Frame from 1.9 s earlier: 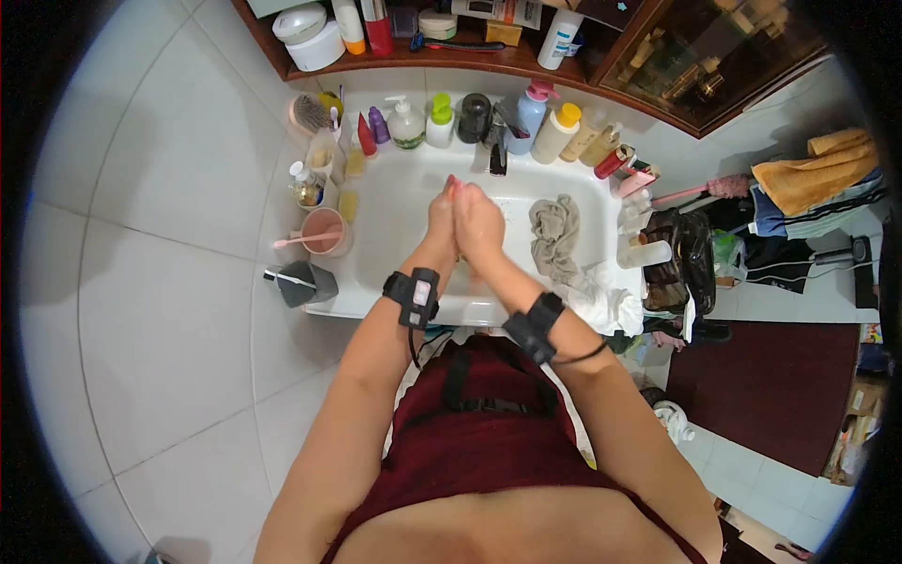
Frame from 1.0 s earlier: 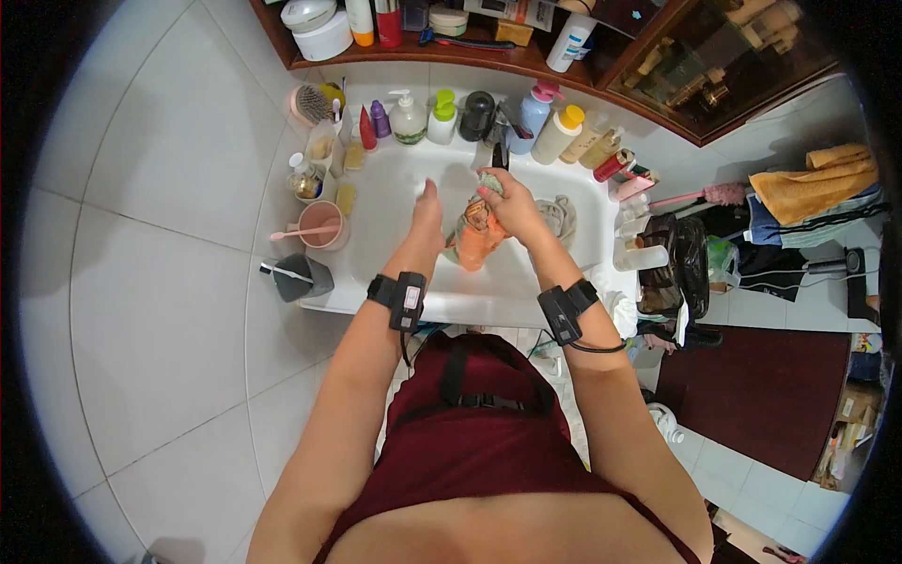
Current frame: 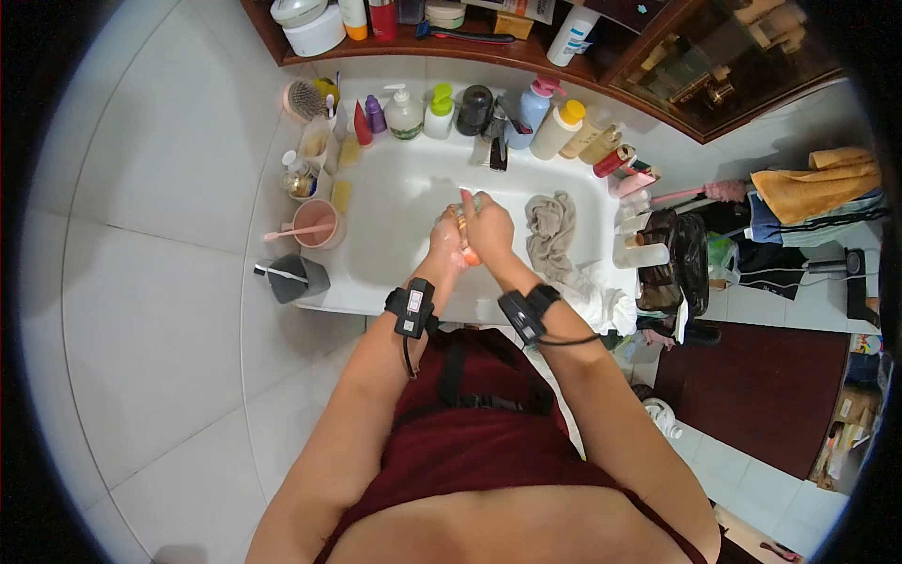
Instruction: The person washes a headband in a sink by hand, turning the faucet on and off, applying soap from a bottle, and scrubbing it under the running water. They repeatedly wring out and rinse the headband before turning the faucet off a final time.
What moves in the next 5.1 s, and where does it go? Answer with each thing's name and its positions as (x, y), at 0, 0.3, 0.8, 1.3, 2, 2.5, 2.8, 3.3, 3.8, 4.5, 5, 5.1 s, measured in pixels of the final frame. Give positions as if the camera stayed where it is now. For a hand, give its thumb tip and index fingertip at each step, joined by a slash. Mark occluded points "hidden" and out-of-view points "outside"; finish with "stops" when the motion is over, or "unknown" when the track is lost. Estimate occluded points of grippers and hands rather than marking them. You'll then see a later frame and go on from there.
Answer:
orange cloth headband: (468, 248) (469, 244) (470, 191) (461, 204) (459, 213) (474, 210) (480, 212) (464, 197) (468, 224) (477, 216) (474, 221) (473, 223)
pale green cloth headband: (464, 214) (463, 215) (450, 212) (438, 199) (437, 204) (445, 216) (461, 232) (441, 198) (446, 198) (469, 241) (457, 231) (456, 231)
left hand: (451, 204)/(464, 208) (451, 200)/(470, 203) (451, 194)/(459, 175) (434, 180)/(453, 184) (443, 193)/(463, 195) (455, 196)/(458, 190) (460, 199)/(472, 196) (447, 188)/(467, 188) (446, 193)/(462, 194) (459, 174)/(475, 185) (445, 170)/(470, 183) (444, 170)/(468, 188)
right hand: (456, 200)/(466, 210) (465, 195)/(473, 200) (485, 242)/(483, 220) (453, 211)/(467, 187) (459, 204)/(464, 209) (493, 217)/(495, 200) (478, 208)/(479, 187) (463, 192)/(471, 201) (478, 199)/(486, 189) (483, 179)/(480, 184) (494, 196)/(491, 207) (488, 206)/(490, 216)

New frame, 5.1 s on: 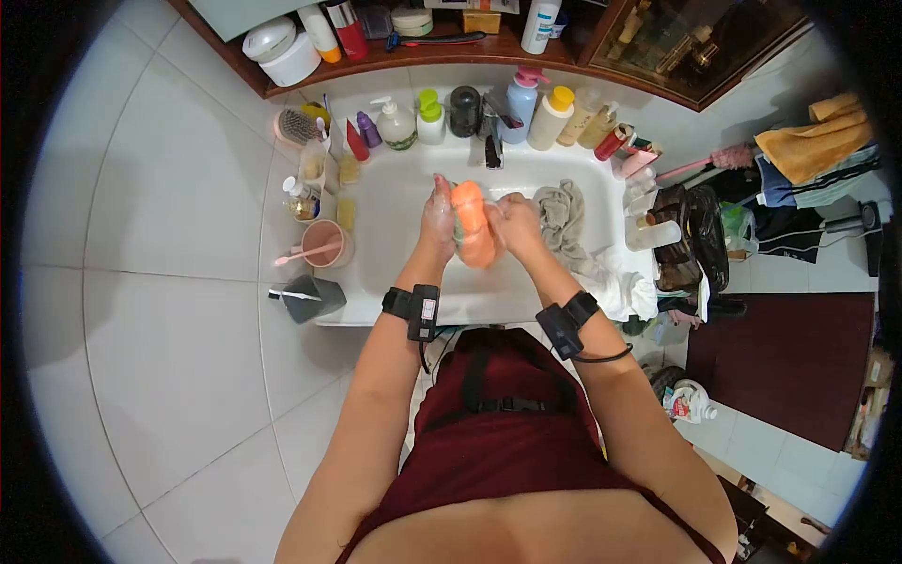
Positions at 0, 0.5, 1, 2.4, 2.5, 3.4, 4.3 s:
orange cloth headband: (474, 224) (474, 231) (478, 227) (472, 243) (461, 217) (466, 232) (504, 253)
pale green cloth headband: (458, 234) (455, 215) (452, 196) (447, 210) (440, 206) (458, 203) (476, 215)
left hand: (436, 176)/(463, 190) (456, 181)/(459, 189) (465, 189)/(456, 186) (446, 200)/(459, 204) (445, 202)/(461, 205) (447, 198)/(462, 200) (450, 203)/(485, 203)
right hand: (486, 206)/(491, 215) (492, 188)/(480, 223) (503, 189)/(493, 187) (468, 208)/(480, 219) (459, 217)/(473, 223) (460, 218)/(471, 217) (482, 235)/(474, 210)

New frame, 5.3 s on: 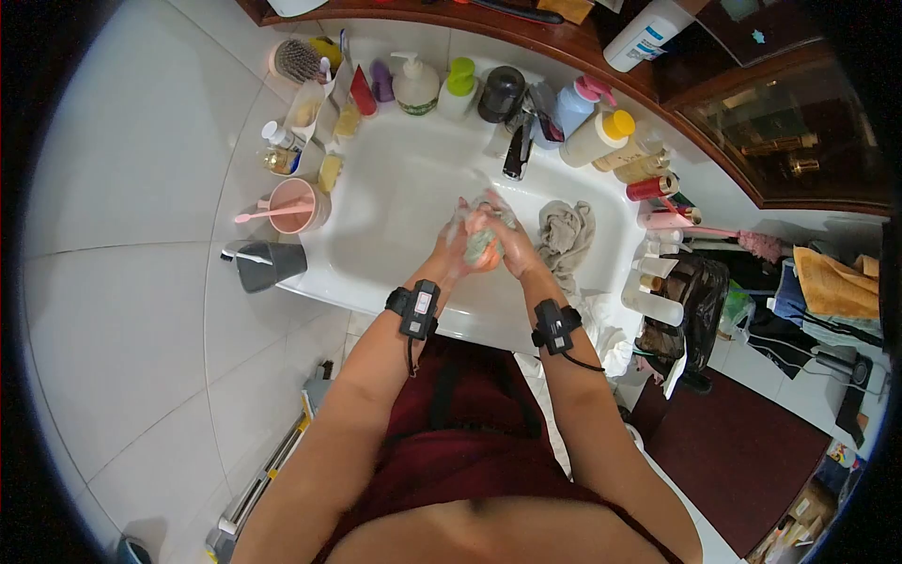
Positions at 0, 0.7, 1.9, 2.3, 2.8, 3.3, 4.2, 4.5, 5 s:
orange cloth headband: (485, 254) (487, 257) (492, 243) (493, 238) (495, 240) (496, 209) (495, 192) hidden hidden
pale green cloth headband: (479, 243) (501, 213) (500, 212) (485, 210) (488, 209) (494, 193) (478, 170) (469, 166) (481, 172)
left hand: (459, 199)/(485, 207) (471, 200)/(489, 214) (489, 205)/(503, 213) (494, 205)/(493, 205) (494, 201)/(493, 207) (491, 175)/(494, 181) (493, 169)/(477, 175) (482, 166)/(468, 173) (517, 173)/(490, 166)
right hand: (487, 210)/(479, 211) (493, 197)/(490, 209) (497, 207)/(504, 206) (501, 206)/(500, 211) (505, 202)/(500, 207) (592, 145)/(566, 136) (507, 170)/(500, 168) (492, 164)/(495, 168) (524, 168)/(513, 170)

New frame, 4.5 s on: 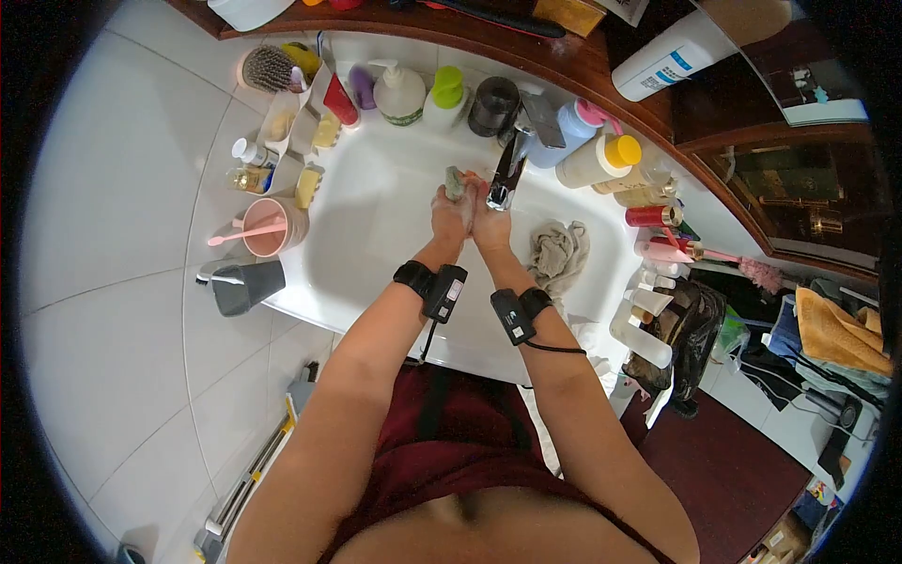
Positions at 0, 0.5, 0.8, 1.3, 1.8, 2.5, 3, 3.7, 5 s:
orange cloth headband: hidden hidden hidden hidden hidden (468, 216) (476, 208) hidden (483, 239)
pale green cloth headband: (455, 183) (468, 191) (493, 230) (469, 220) (469, 220) hidden hidden (474, 234) (461, 208)
left hand: (470, 183)/(455, 188) (507, 194)/(478, 183) (506, 187)/(486, 180) (478, 193)/(491, 193) (479, 204)/(480, 202) (458, 192)/(473, 200) (467, 180)/(490, 187) (487, 224)/(480, 216) (487, 216)/(487, 207)
right hand: (479, 184)/(484, 187) (515, 189)/(504, 189) (513, 191)/(500, 190) (473, 197)/(481, 191) (481, 198)/(486, 194) (464, 223)/(477, 203) (469, 206)/(482, 189) (486, 196)/(487, 192) (491, 207)/(492, 204)

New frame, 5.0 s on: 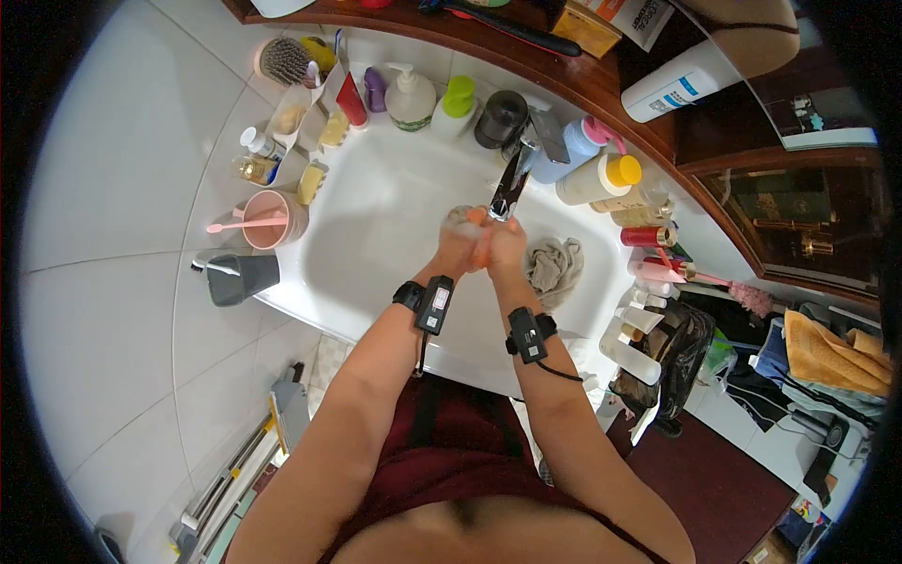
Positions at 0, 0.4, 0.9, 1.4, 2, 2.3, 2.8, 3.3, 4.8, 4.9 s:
orange cloth headband: (481, 250) (499, 232) (497, 257) (478, 264) (463, 242) (462, 239) (474, 254) (474, 256) (433, 212) (433, 212)
pale green cloth headband: (461, 217) hidden hidden hidden hidden hidden hidden hidden (488, 229) (487, 232)
left hand: (486, 227)/(487, 218) (522, 248)/(497, 209) (518, 240)/(501, 215) (497, 220)/(485, 211) (447, 195)/(480, 206) (466, 202)/(474, 205) (475, 208)/(491, 212) (478, 214)/(485, 222) (466, 194)/(480, 195) (467, 195)/(479, 198)
right hand: (491, 218)/(492, 216) (517, 202)/(491, 203) (510, 212)/(486, 212) (497, 215)/(480, 212) (483, 214)/(487, 209) (477, 224)/(487, 210) (473, 214)/(479, 211) (488, 217)/(490, 216) (470, 216)/(482, 204) (474, 209)/(480, 206)

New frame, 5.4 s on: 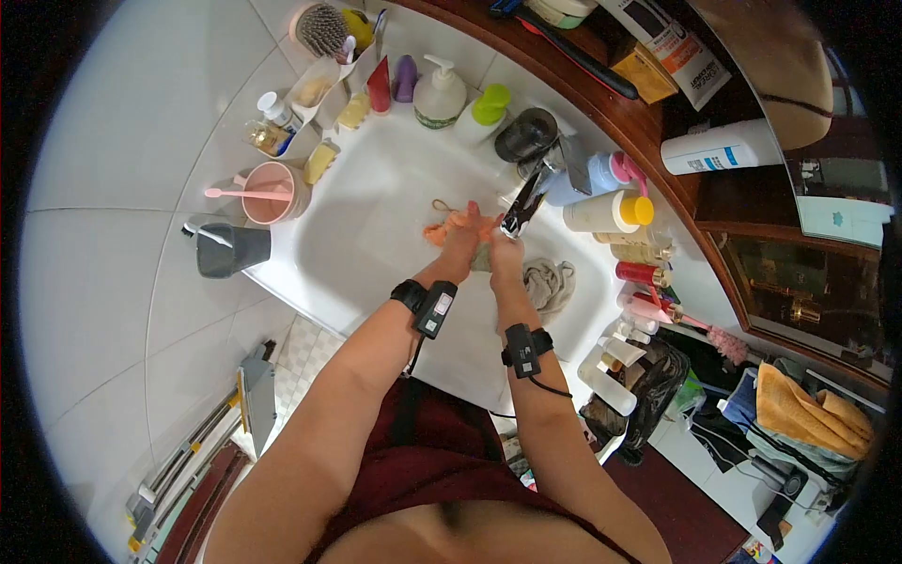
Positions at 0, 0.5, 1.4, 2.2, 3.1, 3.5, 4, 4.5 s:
orange cloth headband: (454, 226) (454, 226) (454, 226) (454, 226) (485, 238) (493, 246) (487, 247) (497, 257)
pale green cloth headband: (482, 255) (492, 257) (494, 246) (487, 256) (478, 285) stops
left hand: (471, 211)/(478, 220) (488, 225)/(496, 222) (474, 205)/(483, 208) (463, 201)/(492, 212) (473, 198)/(489, 211) (478, 202)/(496, 221) (495, 217)/(500, 225) (494, 213)/(503, 233)
right hand: (499, 219)/(491, 226) (503, 230)/(503, 220) (488, 221)/(493, 223) (487, 236)/(494, 223) (493, 243)/(500, 227) (490, 242)/(494, 228) (494, 236)/(495, 244) (493, 252)/(515, 219)

